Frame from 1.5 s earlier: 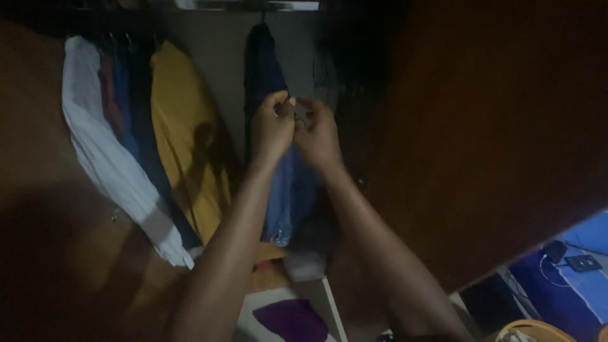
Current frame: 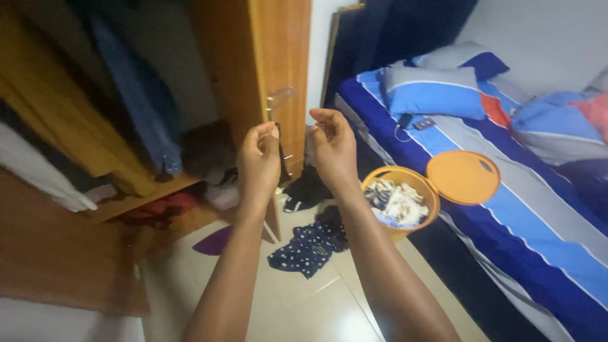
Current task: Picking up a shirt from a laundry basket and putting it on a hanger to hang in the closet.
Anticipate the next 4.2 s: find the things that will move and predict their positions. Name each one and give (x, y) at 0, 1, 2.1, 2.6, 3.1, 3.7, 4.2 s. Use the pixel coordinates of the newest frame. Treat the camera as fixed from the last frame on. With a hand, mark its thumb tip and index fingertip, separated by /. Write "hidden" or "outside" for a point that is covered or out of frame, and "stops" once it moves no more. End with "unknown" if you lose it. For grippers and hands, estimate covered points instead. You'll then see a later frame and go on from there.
navy garment with large white polka dots: (298, 253) (298, 253) (298, 253) (298, 253) (292, 257) (292, 255) (331, 223)
dark garment with small polka dots: (333, 226) (333, 226) (333, 226) (333, 226) (336, 225) (335, 230) (344, 209)
left hand: (274, 130)/(272, 125) (396, 181)/(389, 175) (346, 213)/(343, 210) (325, 232)/(323, 229) (314, 244)/(310, 243) (314, 237)/(302, 242) (326, 225)/(327, 225)
right hand: (313, 129)/(313, 114) (408, 177)/(406, 171) (349, 212)/(352, 210) (329, 229)/(333, 224) (313, 247)/(334, 234) (317, 247)/(318, 250) (344, 215)/(333, 213)

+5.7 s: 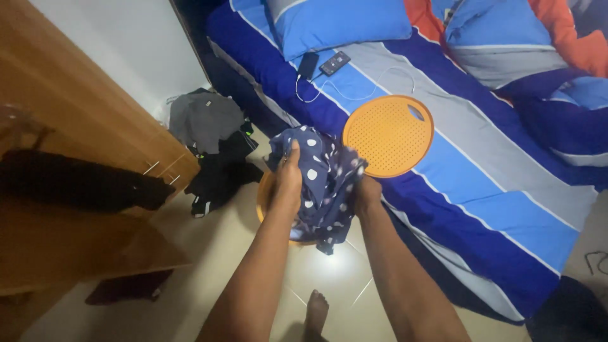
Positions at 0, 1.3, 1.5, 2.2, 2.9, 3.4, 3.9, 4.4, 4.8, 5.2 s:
navy garment with large white polka dots: (309, 176) (325, 149) (314, 184) (287, 179) (222, 198) (231, 223) (294, 196) (299, 203) (275, 194) (273, 217)
dark garment with small polka dots: (337, 209) (330, 225) stops
left hand: (294, 142)/(295, 153) (330, 144)/(318, 135) (332, 147)/(313, 141) (256, 120)/(270, 120) (314, 224)/(329, 196) (337, 214)/(342, 209) (325, 172)/(315, 175) (276, 141)/(277, 144) (228, 167)/(240, 175) (253, 151)/(263, 147)
right hand: (356, 167)/(351, 169) (349, 113)/(345, 95) (353, 85)/(340, 87) (360, 133)/(358, 137) (267, 175)/(258, 168) (279, 172)/(275, 172) (285, 157)/(283, 163) (299, 150)/(295, 159) (330, 89)/(331, 105) (282, 172)/(274, 142)

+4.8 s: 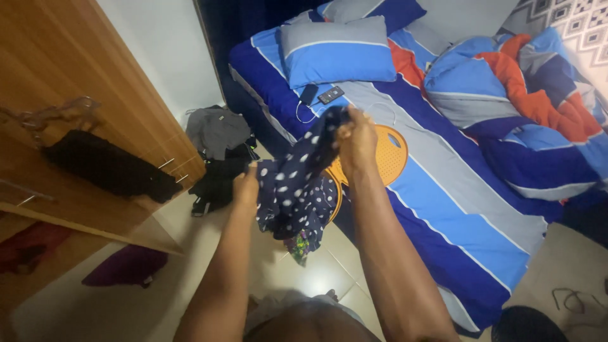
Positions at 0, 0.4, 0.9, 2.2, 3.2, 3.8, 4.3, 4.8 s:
navy garment with large white polka dots: (296, 181) (295, 194) (304, 172) (307, 190) (311, 182) (290, 169) (302, 178) (301, 178)
left hand: (254, 162)/(261, 171) (284, 147)/(289, 146) (271, 185)/(266, 179) (325, 165)/(332, 166) (346, 168)/(347, 175) (243, 133)/(245, 147) (271, 134)/(269, 134) (298, 136)/(307, 135)
right hand: (347, 110)/(346, 121) (301, 167)/(298, 144) (340, 120)/(347, 111) (316, 179)/(325, 175) (282, 167)/(282, 168) (322, 129)/(315, 131) (334, 136)/(338, 131) (312, 134)/(313, 124)

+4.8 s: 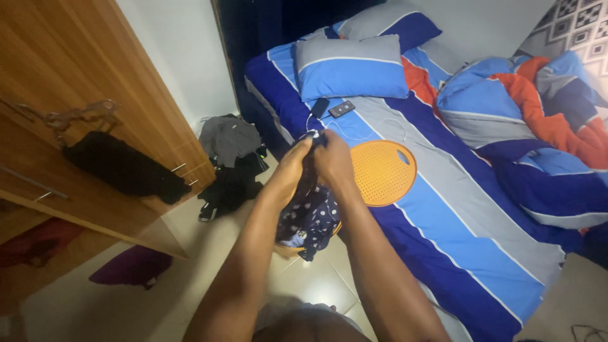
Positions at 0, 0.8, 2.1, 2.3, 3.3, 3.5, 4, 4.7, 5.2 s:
navy garment with large white polka dots: (306, 185) (306, 168) (303, 188) (304, 188) (302, 180) (304, 184) (307, 190) (298, 196) (298, 192)
left hand: (305, 144)/(313, 144) (261, 165)/(252, 179) (242, 154)/(244, 166) (239, 157)/(242, 167) (239, 173)/(235, 157) (233, 176)/(234, 166) (264, 189)/(261, 182) (248, 164)/(255, 165) (268, 157)/(264, 161)
right hand: (319, 143)/(319, 134) (350, 117)/(355, 118) (363, 141)/(366, 133) (373, 141)/(376, 133) (362, 145)/(362, 136) (363, 142)/(368, 133) (350, 145)/(352, 142) (337, 147)/(340, 149) (324, 147)/(332, 145)

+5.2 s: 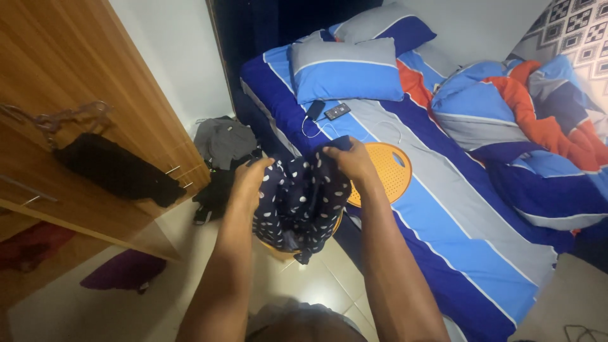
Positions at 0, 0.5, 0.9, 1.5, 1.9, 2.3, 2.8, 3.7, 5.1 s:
navy garment with large white polka dots: (299, 195) (300, 193) (294, 186) (298, 153) (298, 167) (305, 178) (291, 186) (303, 177) (312, 163)
left hand: (271, 159)/(267, 164) (294, 154)/(292, 157) (281, 141)/(286, 143) (291, 157)/(288, 150) (292, 163)/(270, 159) (306, 170)/(299, 154) (305, 155)/(302, 146) (276, 161)/(286, 167) (247, 167)/(243, 171)
right hand: (326, 150)/(334, 148) (298, 154)/(302, 154) (295, 163)/(292, 147) (321, 145)/(314, 134) (349, 137)/(338, 130) (363, 135)/(353, 133) (316, 176)/(327, 135) (328, 155)/(324, 141) (356, 135)/(360, 133)

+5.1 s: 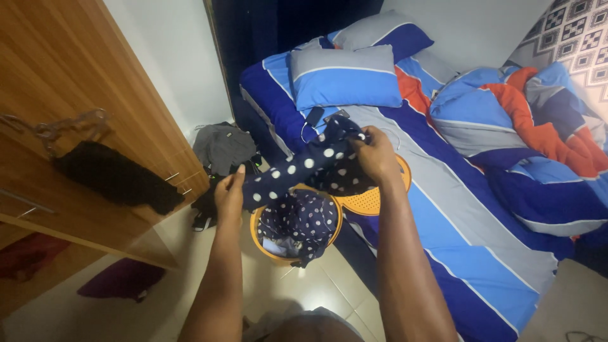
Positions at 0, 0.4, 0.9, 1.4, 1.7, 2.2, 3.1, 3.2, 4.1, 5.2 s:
navy garment with large white polka dots: (309, 166) (307, 185) (292, 203) (285, 191) (264, 230) (196, 261) outside outside outside outside
left hand: (245, 171)/(240, 175) (308, 188)/(295, 152) (289, 166)/(288, 158) (270, 166)/(271, 163) (207, 213)/(233, 196) (176, 233)/(184, 220) outside outside outside outside
right hand: (352, 139)/(356, 137) (321, 163)/(315, 153) (326, 180)/(323, 171) (321, 149)/(318, 144) (287, 156)/(279, 147) (207, 192)/(225, 168) outside outside outside outside

